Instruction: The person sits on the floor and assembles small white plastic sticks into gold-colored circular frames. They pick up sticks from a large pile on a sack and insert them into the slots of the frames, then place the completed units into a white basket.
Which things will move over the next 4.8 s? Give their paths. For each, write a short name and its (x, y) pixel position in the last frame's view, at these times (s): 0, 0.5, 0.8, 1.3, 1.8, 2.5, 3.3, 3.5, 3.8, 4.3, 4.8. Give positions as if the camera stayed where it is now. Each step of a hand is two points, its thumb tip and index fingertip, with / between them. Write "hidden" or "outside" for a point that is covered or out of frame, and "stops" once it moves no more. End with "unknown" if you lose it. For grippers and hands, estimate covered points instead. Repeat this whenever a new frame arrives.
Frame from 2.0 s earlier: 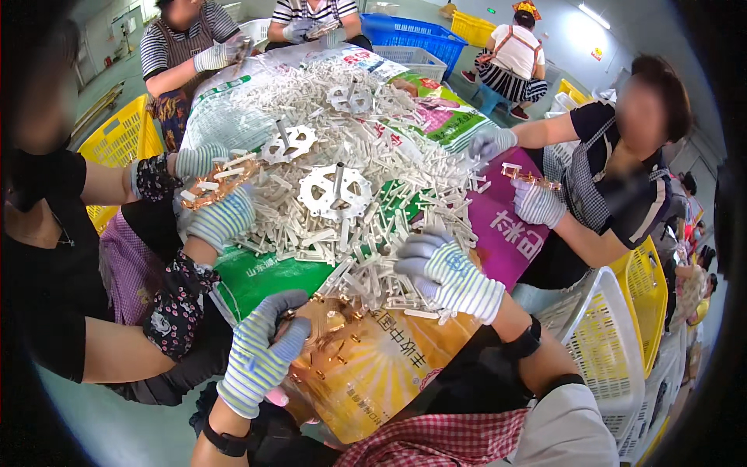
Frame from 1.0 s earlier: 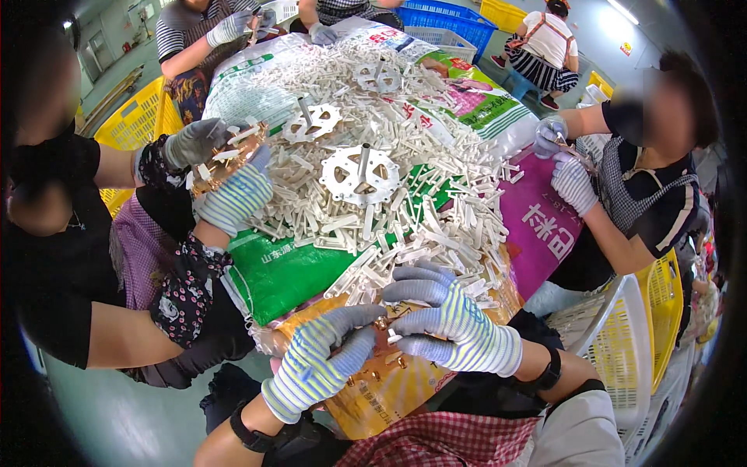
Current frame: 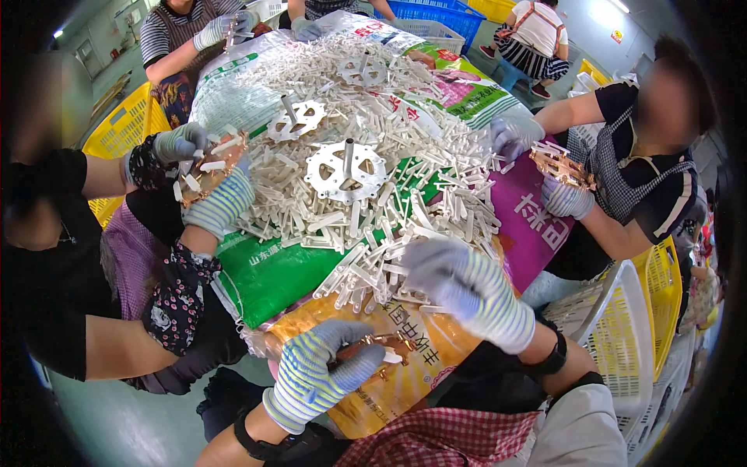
gold circular frame: (371, 354) (374, 344) (368, 349) (367, 335) (366, 341) (364, 353) (363, 319) (367, 318) (362, 326) (386, 338) (362, 335)
white plastic stick: (392, 356) (404, 321) (401, 325) hidden hidden (400, 337) hidden hidden hidden (428, 320) (403, 335)
white plastic stick: hidden hidden hidden (373, 341) (370, 341) (366, 342) hidden hidden hidden (402, 324) (393, 322)
left hand: (377, 355)/(368, 335) (365, 353)/(368, 316) (348, 339)/(356, 315) (357, 340)/(362, 313) (379, 355)/(363, 327) (351, 355)/(346, 316) (355, 330)/(359, 300) (362, 338)/(362, 303) (377, 345)/(361, 314) (375, 359)/(369, 322) (354, 335)/(349, 307)
right hand: (426, 289)/(421, 287) (391, 283)/(379, 269) (390, 280)/(380, 268) (383, 349)/(384, 334) (377, 358)/(375, 343) (378, 285)/(380, 267) (376, 339)/(378, 322) (375, 339)/(382, 320) (376, 355)/(382, 332) (408, 263)/(411, 249) (401, 274)/(396, 256)

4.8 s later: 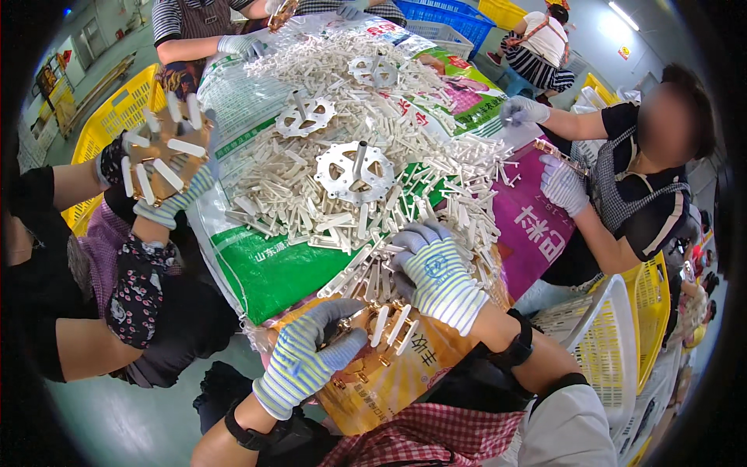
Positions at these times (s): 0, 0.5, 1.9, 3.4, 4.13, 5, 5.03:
gold circular frame: (368, 336) (369, 322) (369, 329) (368, 276) (309, 283) (369, 317) (368, 317)
white plastic stick: (407, 337) hidden hidden (418, 263) (362, 286) hidden hidden
white plastic stick: (398, 325) hidden hidden (412, 293) (352, 318) (390, 346) (389, 346)
white plastic stick: (379, 326) hidden hidden (403, 315) (325, 342) (371, 360) (372, 360)
white plastic stick: hidden (373, 333) hidden (372, 334) (294, 344) (351, 362) (350, 362)
left hand: (360, 337)/(355, 309) (359, 337)/(360, 302) (381, 341)/(368, 314) (333, 307)/(338, 289) (263, 289)/(267, 268) (358, 339)/(347, 292) (358, 340)/(346, 292)
right hand: (403, 278)/(400, 260) (386, 337)/(394, 322) (380, 355)/(389, 330) (425, 276)/(401, 251) (420, 297)/(416, 273) (412, 290)/(404, 274) (411, 289)/(405, 274)

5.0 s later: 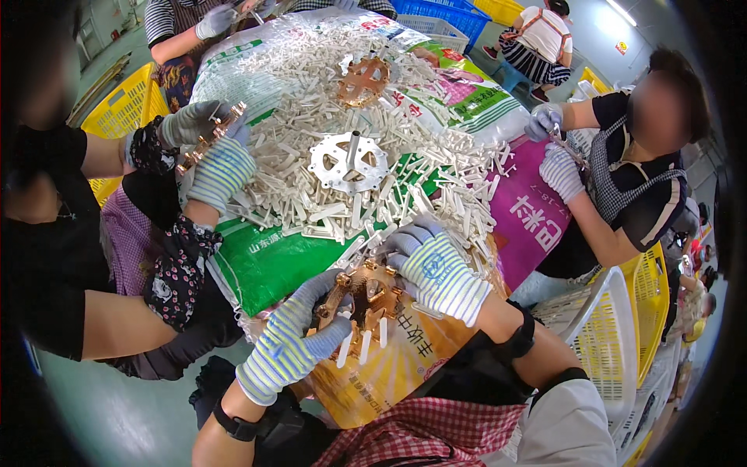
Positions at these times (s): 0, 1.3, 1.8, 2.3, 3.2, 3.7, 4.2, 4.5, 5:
gold circular frame: (362, 304) (364, 318) (360, 312) (357, 316) (372, 316) (373, 321) (365, 313) (363, 312) (359, 319)
white plastic stick: hidden hidden (364, 320) (362, 316) (335, 318) hidden hidden hidden hidden
left hand: (351, 327)/(340, 279) (354, 321)/(352, 288) (360, 324)/(357, 286) (368, 330)/(360, 294) (357, 319)/(345, 293) (343, 318)/(343, 296) (360, 324)/(360, 292) (364, 327)/(364, 295) (374, 330)/(361, 304)
right hand: (406, 277)/(399, 262) (384, 314)/(363, 300) (374, 329)/(377, 312) (370, 330)/(371, 312) (434, 275)/(431, 254) (432, 267)/(433, 250) (377, 328)/(386, 311) (375, 333)/(379, 313) (372, 339)/(376, 317)

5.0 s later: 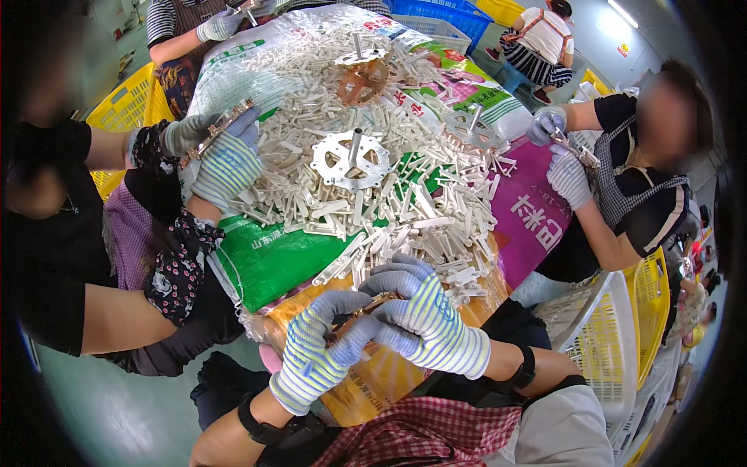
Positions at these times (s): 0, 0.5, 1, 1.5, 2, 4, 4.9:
gold circular frame: (360, 315) (371, 317) (369, 317) (356, 319) (371, 327) (377, 331) (369, 321)
white plastic stick: hidden hidden (407, 267) (368, 313) hidden hidden hidden
left hand: (374, 326)/(362, 300) (358, 316)/(347, 297) (350, 320)/(350, 284) (371, 325)/(362, 291) (370, 328)/(354, 303) (367, 323)/(355, 303) (332, 309)/(321, 269)
right hand: (372, 335)/(377, 313) (432, 259)/(436, 240) (413, 275)/(419, 263) (378, 325)/(380, 308) (409, 282)/(417, 263) (371, 328)/(371, 289) (410, 279)/(387, 263)

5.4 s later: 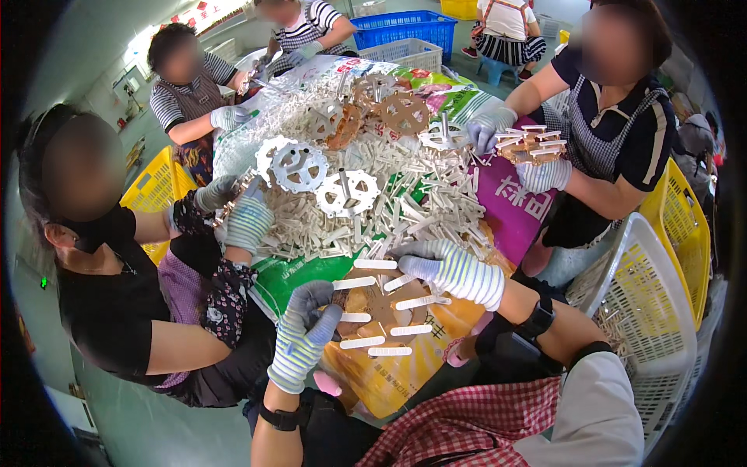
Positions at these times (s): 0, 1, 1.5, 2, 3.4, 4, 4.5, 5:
gold circular frame: (379, 306) (384, 308) (380, 303) (379, 286) (428, 362) (614, 382) (586, 397) hidden
left hand: (336, 311)/(326, 285) (359, 329)/(353, 310) (354, 316)/(346, 305) (349, 325)/(338, 299) (385, 362)/(386, 298) (340, 310)/(347, 297) (329, 324)/(334, 308) (343, 316)/(344, 303)
right hand: (400, 263)/(387, 252) (403, 264)/(390, 258) (403, 262)/(392, 251) (411, 247)/(400, 242) (528, 359)/(489, 345) (621, 380)/(621, 375) (595, 402)/(591, 397) (609, 377)/(611, 380)

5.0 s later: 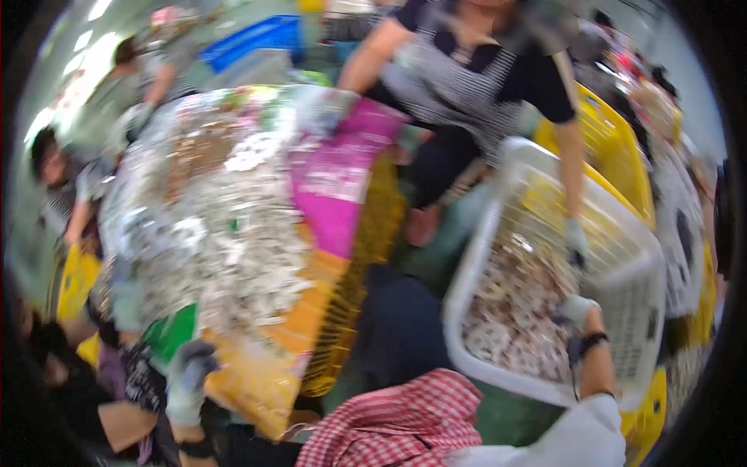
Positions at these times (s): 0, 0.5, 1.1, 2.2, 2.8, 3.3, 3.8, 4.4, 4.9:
gold circular frame: (192, 242) (192, 242) (187, 232) (214, 314) (194, 340) (205, 357) (209, 362) (210, 355) (214, 350)
white plastic stick: hidden hidden hidden hidden hidden (209, 357) (209, 366) (205, 343) (201, 325)
left hand: (200, 360)/(202, 347) (208, 337)/(219, 329) (211, 342)/(225, 330) (199, 316)/(192, 306) (163, 333)/(166, 322) (200, 363)/(199, 339) (225, 379)/(212, 341) (210, 362)/(208, 340) (182, 348)/(185, 336)
right hand: (559, 314)/(564, 315) (281, 325)/(274, 306) (201, 238)/(197, 228) (214, 305)/(216, 297) (258, 341)/(250, 337) (217, 359)/(206, 348) (219, 370)/(209, 357) (220, 367)/(199, 350) (213, 313)/(203, 292)

